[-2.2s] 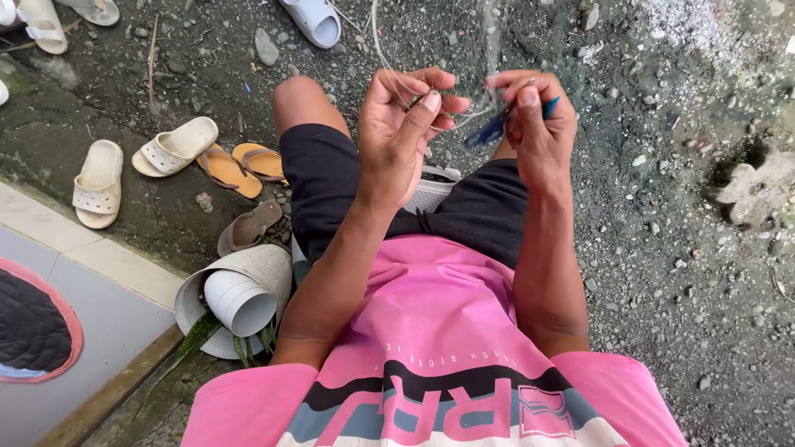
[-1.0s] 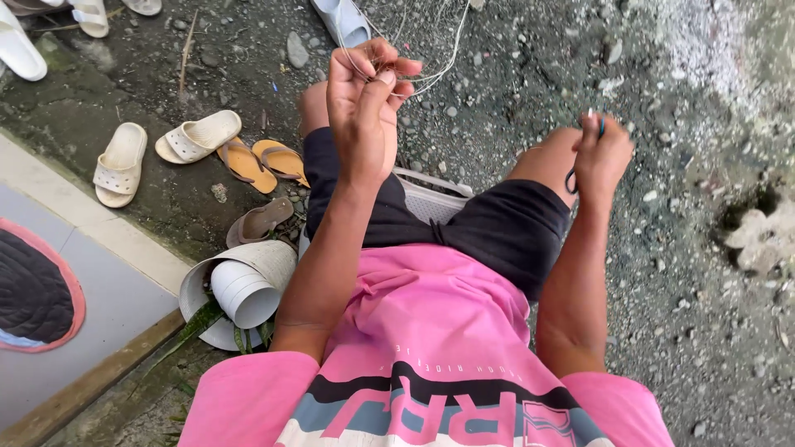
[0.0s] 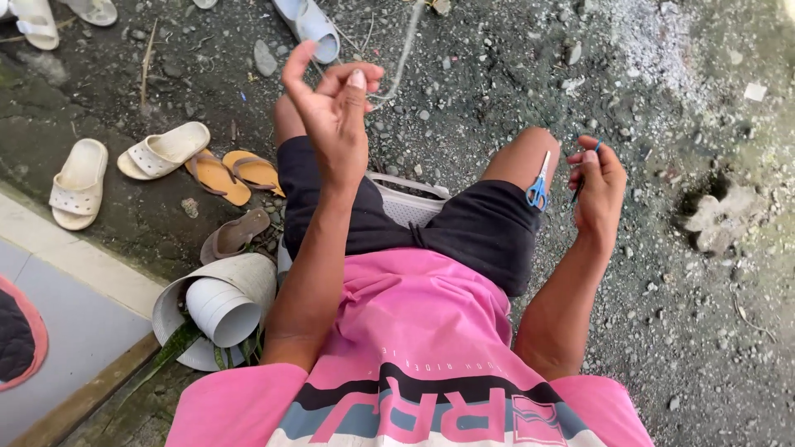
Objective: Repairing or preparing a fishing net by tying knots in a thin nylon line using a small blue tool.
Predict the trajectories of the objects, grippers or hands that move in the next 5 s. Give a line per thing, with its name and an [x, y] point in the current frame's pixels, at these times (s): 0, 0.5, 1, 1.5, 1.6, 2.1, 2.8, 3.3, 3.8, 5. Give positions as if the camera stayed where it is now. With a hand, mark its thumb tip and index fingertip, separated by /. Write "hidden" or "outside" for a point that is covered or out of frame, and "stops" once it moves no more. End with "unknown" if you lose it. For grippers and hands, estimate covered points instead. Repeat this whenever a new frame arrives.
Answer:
nylon fishing net with white edge cord: [379, 50] [494, 16] outside outside outside outside [425, 9] [507, 42] [467, 52] [443, 62]
small blue netting needle: [588, 168] [567, 110] [642, 112] [654, 120] [653, 121] [583, 139] [482, 79] [538, 131] [518, 128] [481, 110]
left hand: [357, 76]/[320, 47] [523, 160]/[531, 123] [406, 128]/[409, 127] [396, 126]/[397, 127] [397, 123]/[398, 127] [408, 123]/[406, 124] [411, 96]/[374, 81] [463, 137]/[468, 112] [433, 123]/[420, 123] [433, 132]/[405, 138]
right hand: [588, 155]/[580, 142] [570, 120]/[543, 81] [640, 121]/[622, 107] [660, 118]/[644, 106] [661, 119]/[645, 104] [523, 137]/[540, 104] [448, 68]/[443, 71] [511, 114]/[508, 111] [486, 115]/[486, 114] [470, 107]/[482, 100]

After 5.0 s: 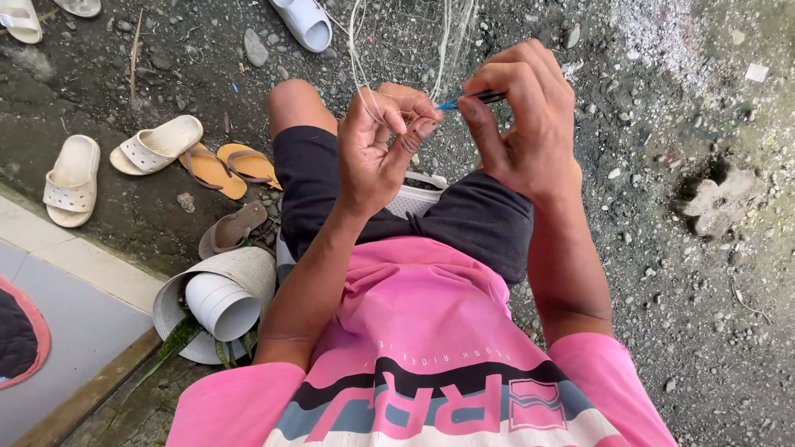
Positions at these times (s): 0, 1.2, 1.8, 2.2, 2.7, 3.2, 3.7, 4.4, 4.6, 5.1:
nylon fishing net with white edge cord: [435, 50] [420, 32] [422, 45] [424, 62] [425, 53] [432, 47] [442, 16] [410, 17] [405, 19] [415, 30]
small blue netting needle: [475, 99] [465, 140] [528, 201] [494, 292] [464, 108] [441, 113] [418, 184] [390, 268] [462, 259] [451, 110]
left hand: [426, 123]/[398, 130] [407, 110]/[379, 120] [406, 120]/[381, 132] [412, 131]/[382, 144] [373, 101]/[387, 124] [384, 103]/[390, 124] [407, 88]/[409, 115] [400, 98]/[362, 131] [369, 112]/[358, 136] [375, 118]/[377, 114]
right hand: [464, 97]/[476, 88] [471, 123]/[488, 86] [513, 199]/[503, 200] [455, 276]/[422, 273] [454, 97]/[455, 91] [429, 102]/[433, 106] [429, 86]/[418, 72] [381, 259]/[366, 241] [442, 254]/[412, 248] [446, 114]/[444, 91]

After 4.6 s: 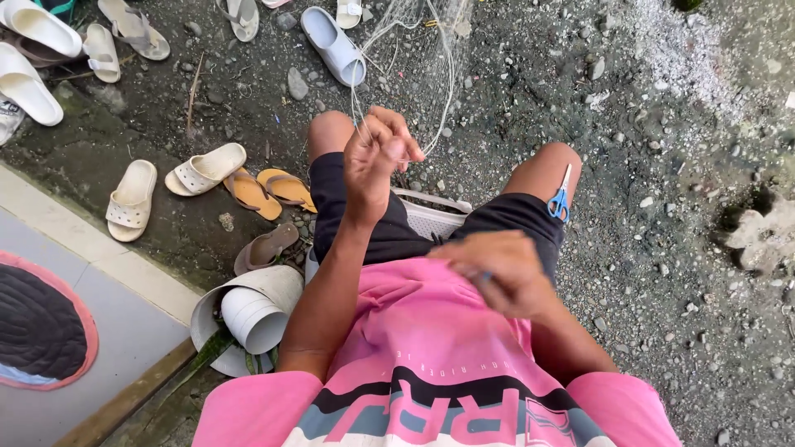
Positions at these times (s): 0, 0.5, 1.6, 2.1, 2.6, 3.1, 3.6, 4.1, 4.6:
nylon fishing net with white edge cord: [435, 62] [444, 71] [425, 40] [437, 77] [450, 78] [456, 88] [471, 95] [460, 83] [461, 86]
small blue netting needle: [484, 276] [474, 139] hidden [444, 168] [450, 163] [524, 179] [517, 283] [444, 149] [442, 157]
left hand: [401, 141]/[390, 162] [406, 146]/[408, 143] [424, 174]/[385, 171] [392, 139]/[389, 168] [415, 146]/[405, 173] [428, 163]/[406, 160] [446, 175]/[419, 181] [409, 153]/[408, 177] [411, 151]/[411, 176]
right hand: [465, 271]/[438, 264] [470, 142]/[469, 122] [486, 231]/[508, 186] [460, 166]/[448, 163] [445, 165]/[445, 156] [505, 187]/[500, 187] [479, 275]/[446, 265] [446, 140]/[450, 136] [456, 150]/[460, 154]

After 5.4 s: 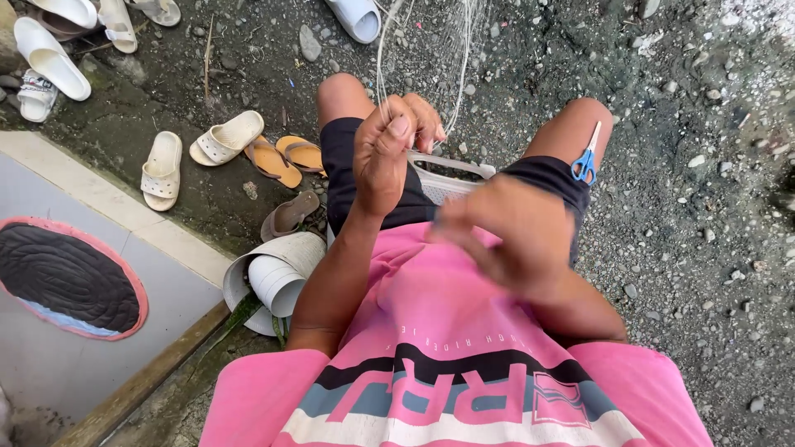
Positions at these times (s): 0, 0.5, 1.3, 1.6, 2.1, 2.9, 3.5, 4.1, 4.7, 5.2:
nylon fishing net with white edge cord: [447, 56] [447, 57] [437, 61] [450, 62] [512, 44] [456, 55] [462, 78] [425, 53] [475, 48] [446, 64]
small blue netting needle: [435, 232] [436, 177] [488, 227] [492, 286] [527, 226] [574, 147] [506, 170] [511, 70] [576, 135] [500, 174]
blue-handled scissors: [586, 156] [586, 156] [586, 156] [586, 156] [593, 137] [543, 149] [473, 172] [480, 130] [530, 157] [471, 195]
left hand: [400, 120]/[408, 145] [408, 126]/[412, 144] [404, 116]/[401, 147] [435, 119]/[397, 153] [500, 125]/[489, 144] [450, 130]/[432, 139] [443, 149]/[426, 159] [393, 116]/[370, 116] [410, 120]/[386, 124] [419, 134]/[393, 137]
right hand: [440, 224]/[433, 228] [418, 168]/[440, 137] [481, 210]/[476, 220] [468, 272]/[434, 263] [572, 126]/[612, 128] [548, 124]/[528, 111] [454, 156]/[451, 156] [496, 50]/[441, 52] [551, 108]/[536, 107] [459, 174]/[452, 164]

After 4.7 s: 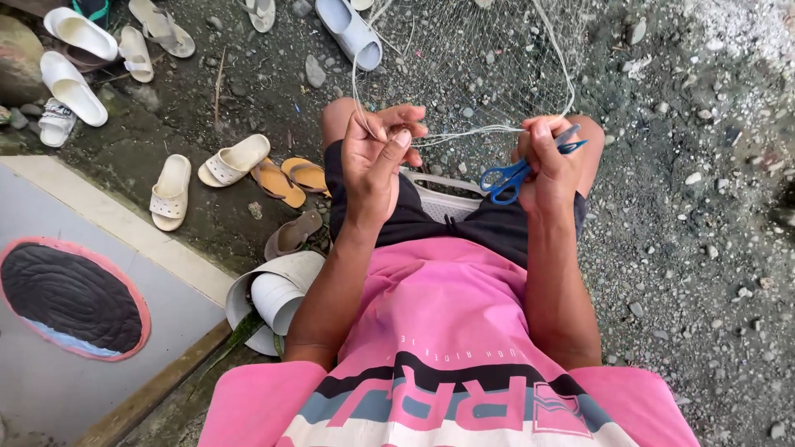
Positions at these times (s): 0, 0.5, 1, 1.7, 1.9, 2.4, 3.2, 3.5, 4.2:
nylon fishing net with white edge cord: [466, 68] [438, 81] [445, 79] [437, 81] [437, 82] [436, 88] outside outside [529, 41]
small blue netting needle: [565, 148] [491, 180] [488, 156] [483, 148] [484, 145] [481, 146] [602, 139] [538, 110] [685, 166]
blue-handled scissors: [522, 169] [463, 200] [453, 187] [461, 177] [463, 179] [457, 174] [574, 165] [589, 171] [589, 171]
left hand: [405, 133]/[383, 137] [414, 146]/[389, 148] [420, 144]/[398, 147] [421, 142]/[399, 150] [421, 143]/[397, 150] [422, 144]/[399, 151] [267, 73]/[244, 70] [301, 74]/[278, 69] [358, 82]/[338, 85]
right hand: [540, 123]/[526, 123] [451, 181]/[445, 172] [430, 162]/[432, 162] [433, 153]/[433, 159] [434, 156]/[434, 158] [429, 149]/[429, 156] [586, 134]/[605, 136] [493, 99]/[494, 96] [709, 137]/[700, 130]

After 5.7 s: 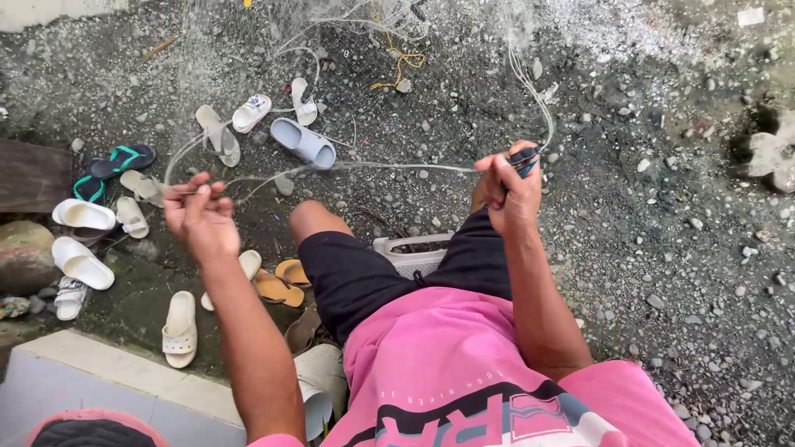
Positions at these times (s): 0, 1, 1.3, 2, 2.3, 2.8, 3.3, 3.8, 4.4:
nylon fishing net with white edge cord: [373, 99] [398, 145] [399, 149] [377, 126] [354, 105] [356, 50] [263, 42] [349, 96] [278, 91]
small blue netting needle: [524, 169] [508, 180] [519, 182] [505, 189] [489, 190] [345, 212] [381, 58] [536, 128] hidden
left hand: [207, 188]/[184, 190] [293, 224]/[301, 214] [290, 215]/[299, 203] [264, 207]/[268, 195] [242, 206]/[245, 194] [261, 195]/[275, 175] [132, 206]/[143, 192] [209, 185]/[216, 174] [198, 195]/[213, 185]
right hand: [500, 155]/[517, 153] [491, 167]/[502, 165] [504, 171]/[513, 168] [478, 177]/[496, 178] [463, 178]/[476, 174] [298, 225]/[296, 197] [419, 11]/[350, 14] [522, 118]/[514, 120] [351, 78]/[328, 105]

